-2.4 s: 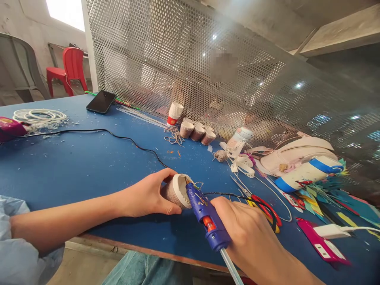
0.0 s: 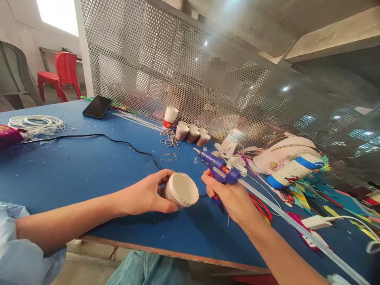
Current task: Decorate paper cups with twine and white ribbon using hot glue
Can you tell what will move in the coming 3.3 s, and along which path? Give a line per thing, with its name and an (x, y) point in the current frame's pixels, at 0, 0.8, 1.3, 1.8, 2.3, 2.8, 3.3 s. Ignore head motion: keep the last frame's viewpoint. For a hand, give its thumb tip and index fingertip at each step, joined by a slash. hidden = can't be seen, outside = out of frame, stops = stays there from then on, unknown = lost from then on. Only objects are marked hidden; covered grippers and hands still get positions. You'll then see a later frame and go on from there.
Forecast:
blue hot glue gun: hidden (192, 172) (199, 171) (195, 176) (194, 175) (192, 176) (203, 174)
left hand: (179, 209)/(181, 183) (178, 211)/(180, 189) (178, 211)/(180, 189) (177, 212)/(180, 190) (175, 211)/(180, 188) (175, 210)/(181, 190) (172, 194)/(180, 179)

